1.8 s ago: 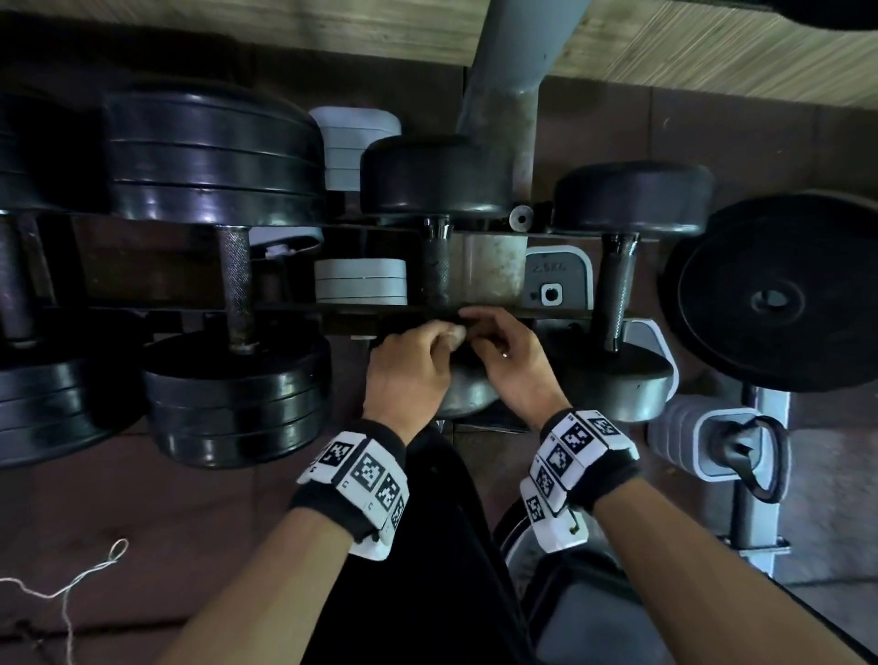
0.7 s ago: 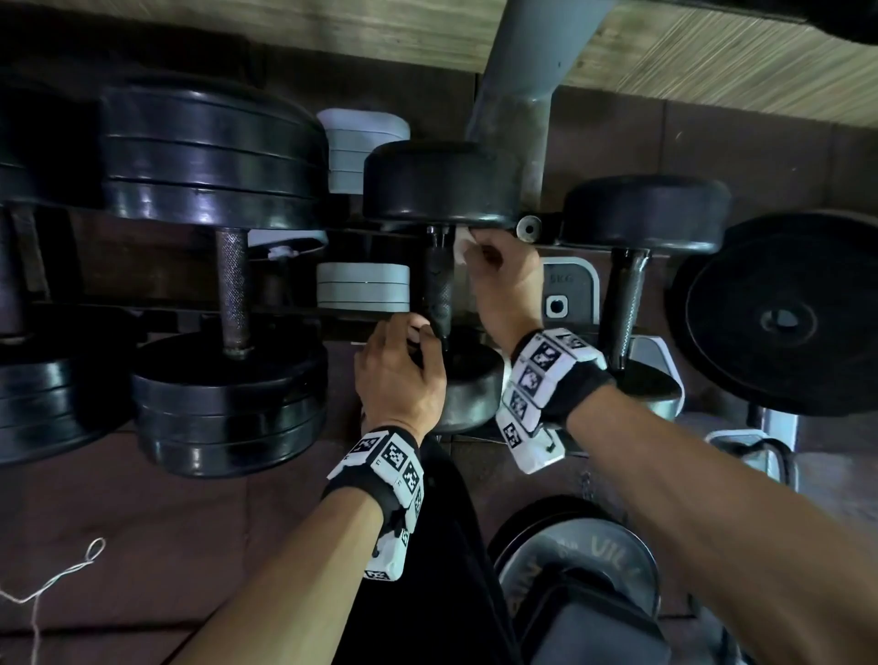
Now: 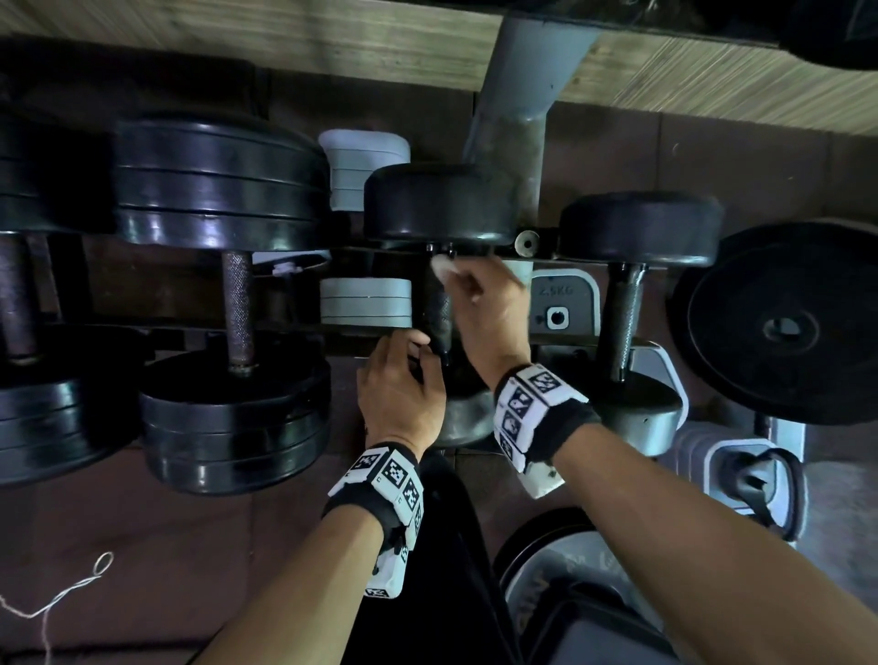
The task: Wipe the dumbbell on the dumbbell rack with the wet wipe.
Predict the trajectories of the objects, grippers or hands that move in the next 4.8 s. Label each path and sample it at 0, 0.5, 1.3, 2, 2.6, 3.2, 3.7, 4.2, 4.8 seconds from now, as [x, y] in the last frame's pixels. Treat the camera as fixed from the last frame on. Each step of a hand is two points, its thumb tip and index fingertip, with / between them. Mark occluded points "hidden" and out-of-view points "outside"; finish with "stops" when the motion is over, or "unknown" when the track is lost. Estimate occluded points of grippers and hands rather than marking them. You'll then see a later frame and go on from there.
small white wet wipe: [443, 266] [461, 267] [388, 300] [410, 263] [431, 260] [416, 265] [416, 259] [429, 258] [472, 293]
left hand: [424, 352]/[430, 344] [425, 354]/[431, 347] [407, 335]/[406, 320] [410, 269]/[420, 266] [435, 253]/[431, 267] [418, 250]/[426, 268] [417, 249]/[424, 260] [425, 257]/[425, 275] [335, 331]/[335, 330]
right hand: [455, 266]/[452, 269] [467, 267]/[454, 269] [412, 301]/[398, 285] [469, 332]/[456, 344] [467, 343]/[450, 352] [468, 344]/[450, 353] [467, 345]/[450, 353] [467, 337]/[452, 339] [474, 288]/[476, 288]

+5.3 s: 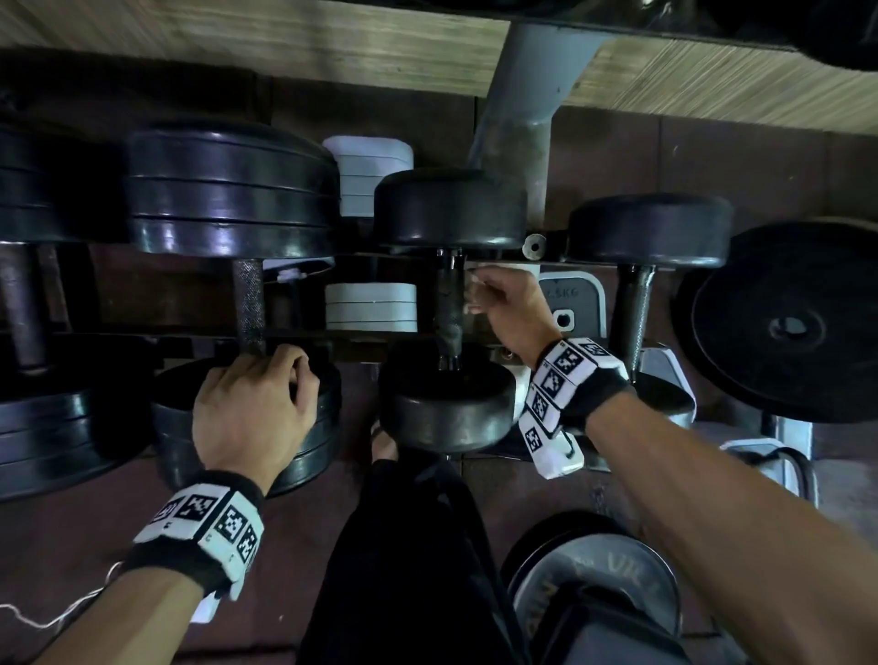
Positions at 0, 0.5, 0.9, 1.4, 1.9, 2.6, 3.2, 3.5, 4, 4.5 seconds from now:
small white wet wipe: [471, 289] [469, 299] [468, 308] [468, 322] [471, 347] [472, 279] [455, 302] [460, 286] [450, 275] [442, 290]
right hand: [475, 290]/[465, 299] [474, 306]/[456, 309] [475, 317]/[462, 326] [474, 331]/[463, 343] [473, 343]/[463, 358] [473, 286]/[472, 271] [463, 322]/[454, 306] [462, 293]/[461, 283] [456, 286]/[445, 277] [445, 308]/[437, 298]

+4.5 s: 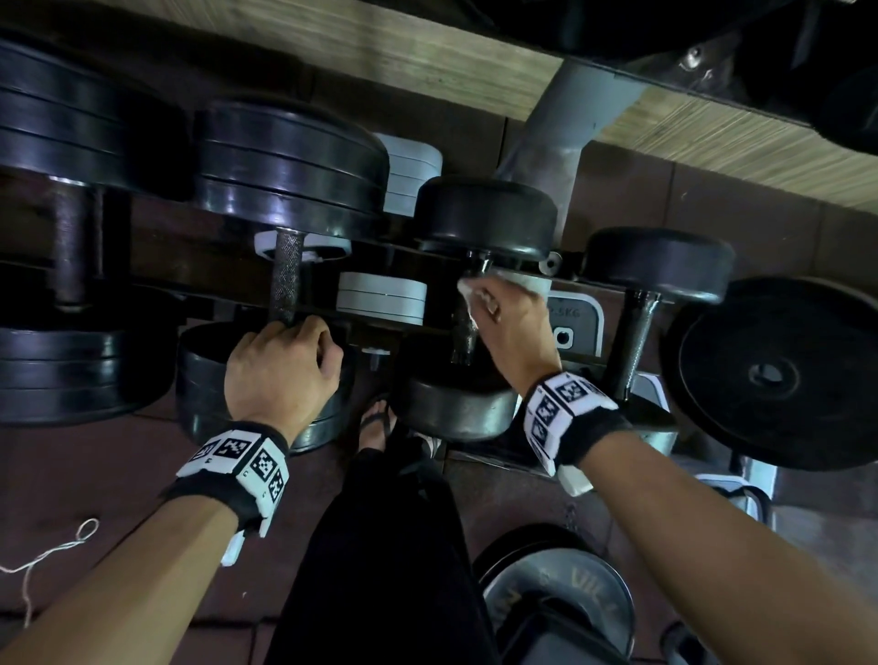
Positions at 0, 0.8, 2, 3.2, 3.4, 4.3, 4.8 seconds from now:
small white wet wipe: [468, 288] [434, 282] [439, 339] [443, 304] [438, 316] [435, 341] [574, 385]
left hand: [321, 340]/[313, 352] [436, 284]/[431, 274] [441, 344]/[441, 362] [442, 309]/[458, 311] [438, 316]/[450, 319] [448, 338]/[446, 357] [586, 396]/[578, 385]
right hand: [468, 305]/[462, 294] [611, 372]/[607, 368] [630, 391]/[623, 406] [628, 394]/[622, 404] [628, 394]/[621, 404] [626, 398]/[619, 404] [627, 399]/[621, 378]

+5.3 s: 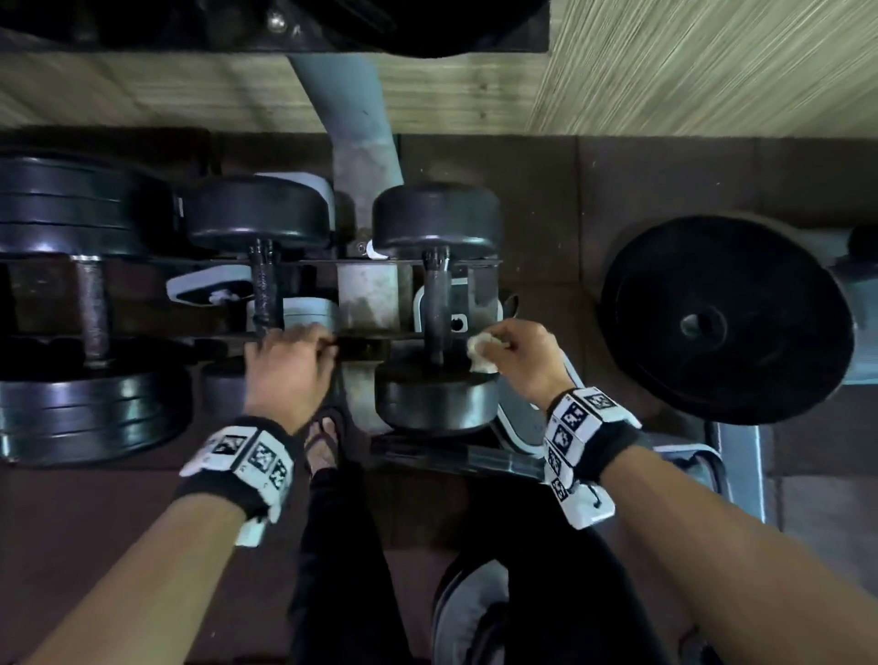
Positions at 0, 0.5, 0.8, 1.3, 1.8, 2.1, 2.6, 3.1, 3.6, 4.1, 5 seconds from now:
small white wet wipe: [481, 350] [461, 347] [461, 351] [454, 358] [463, 344] [455, 357] [441, 357] [418, 348] [425, 351] [433, 355] [463, 268]
left hand: [329, 349]/[322, 346] [313, 344]/[299, 362] [311, 344]/[299, 361] [309, 342]/[298, 361] [311, 341]/[300, 360] [359, 341]/[347, 346] [439, 359]/[437, 354] [423, 353]/[428, 348] [414, 349]/[422, 362] [433, 349]/[427, 340] [401, 338]/[416, 338]
right hand: [479, 341]/[481, 341] [461, 346]/[468, 352] [458, 351]/[464, 361] [439, 363]/[434, 363] [463, 350]/[462, 355] [452, 356]/[449, 362] [449, 352]/[450, 343] [468, 340]/[455, 341] [467, 338]/[450, 344] [442, 363]/[438, 344] [463, 270]/[453, 275]

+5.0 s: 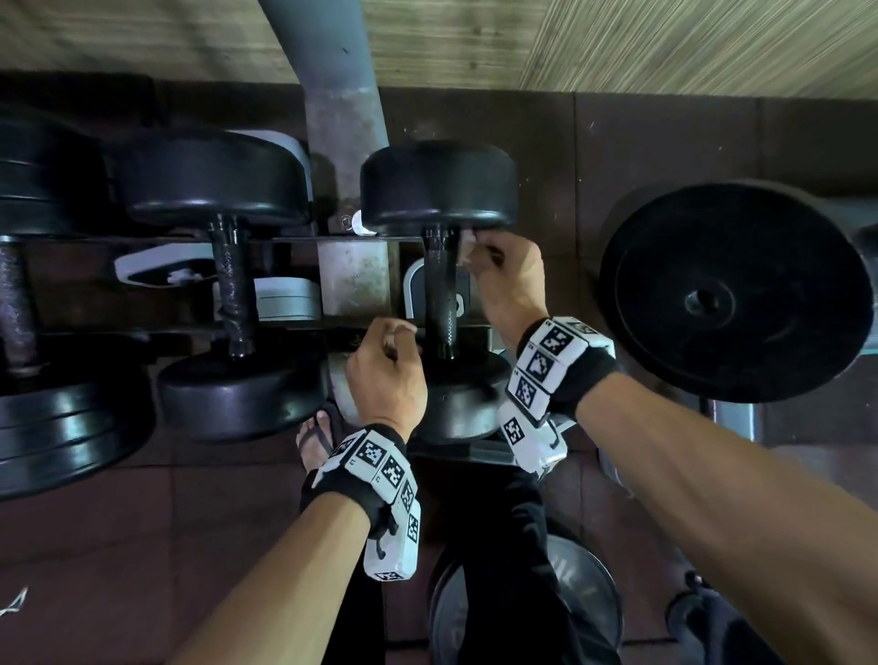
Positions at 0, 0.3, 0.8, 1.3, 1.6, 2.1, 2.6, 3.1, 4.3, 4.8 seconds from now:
small white wet wipe: [468, 247] [456, 245] [432, 255] [466, 259] [464, 251] [461, 243] [422, 301] [403, 260] [414, 244] [441, 287]
left hand: [399, 332]/[416, 331] [398, 332]/[416, 333] [398, 332]/[417, 333] [400, 334]/[421, 335] [399, 336]/[420, 337] [401, 336]/[422, 337] [408, 293]/[405, 265] [414, 251]/[410, 264] [418, 236]/[424, 259] [430, 270]/[416, 263]
right hand: [467, 250]/[456, 256] [464, 253]/[461, 250] [436, 258]/[438, 261] [473, 252]/[465, 261] [471, 247]/[460, 251] [468, 250]/[459, 248] [428, 285]/[424, 281] [465, 283]/[457, 303] [455, 281]/[451, 300] [448, 282]/[446, 281]

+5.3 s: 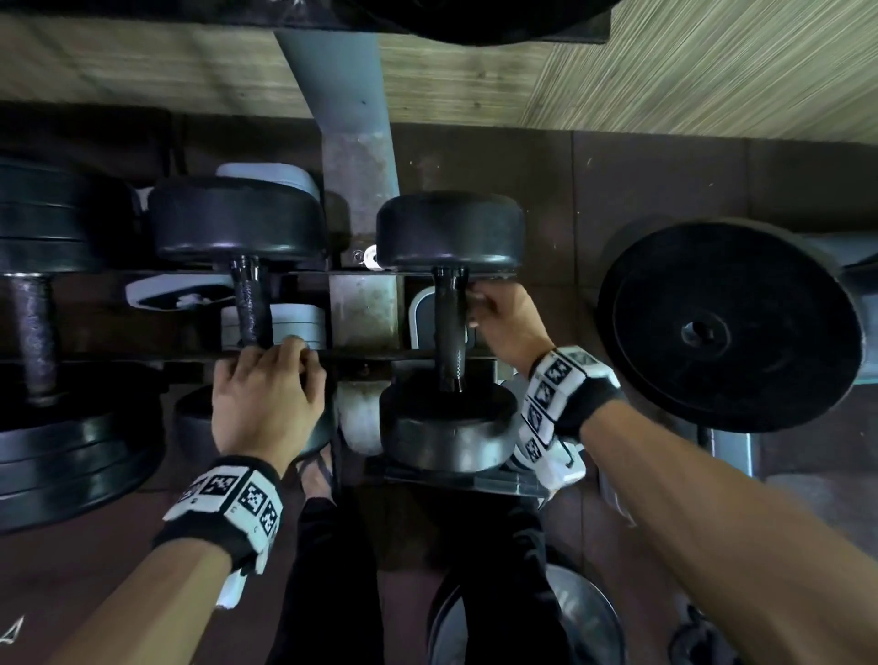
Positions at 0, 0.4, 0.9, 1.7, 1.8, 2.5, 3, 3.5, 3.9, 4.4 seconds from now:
small white wet wipe: [471, 304] [473, 314] [476, 346] [477, 364] [475, 332] [467, 321] [453, 321] [432, 338] [431, 310] [447, 378]
left hand: [305, 358]/[292, 369] [305, 358]/[291, 369] [302, 360]/[290, 372] [300, 361]/[291, 373] [299, 361]/[290, 372] [301, 363]/[291, 375] [302, 365]/[293, 379] [305, 367]/[296, 379] [304, 367]/[296, 377] [443, 392]/[445, 363]
right hand: [476, 311]/[459, 310] [477, 320]/[463, 323] [482, 348]/[472, 342] [481, 362]/[469, 363] [479, 331]/[468, 331] [473, 327]/[472, 321] [464, 331]/[459, 324] [448, 334]/[435, 323] [448, 313]/[435, 302] [447, 380]/[452, 363]

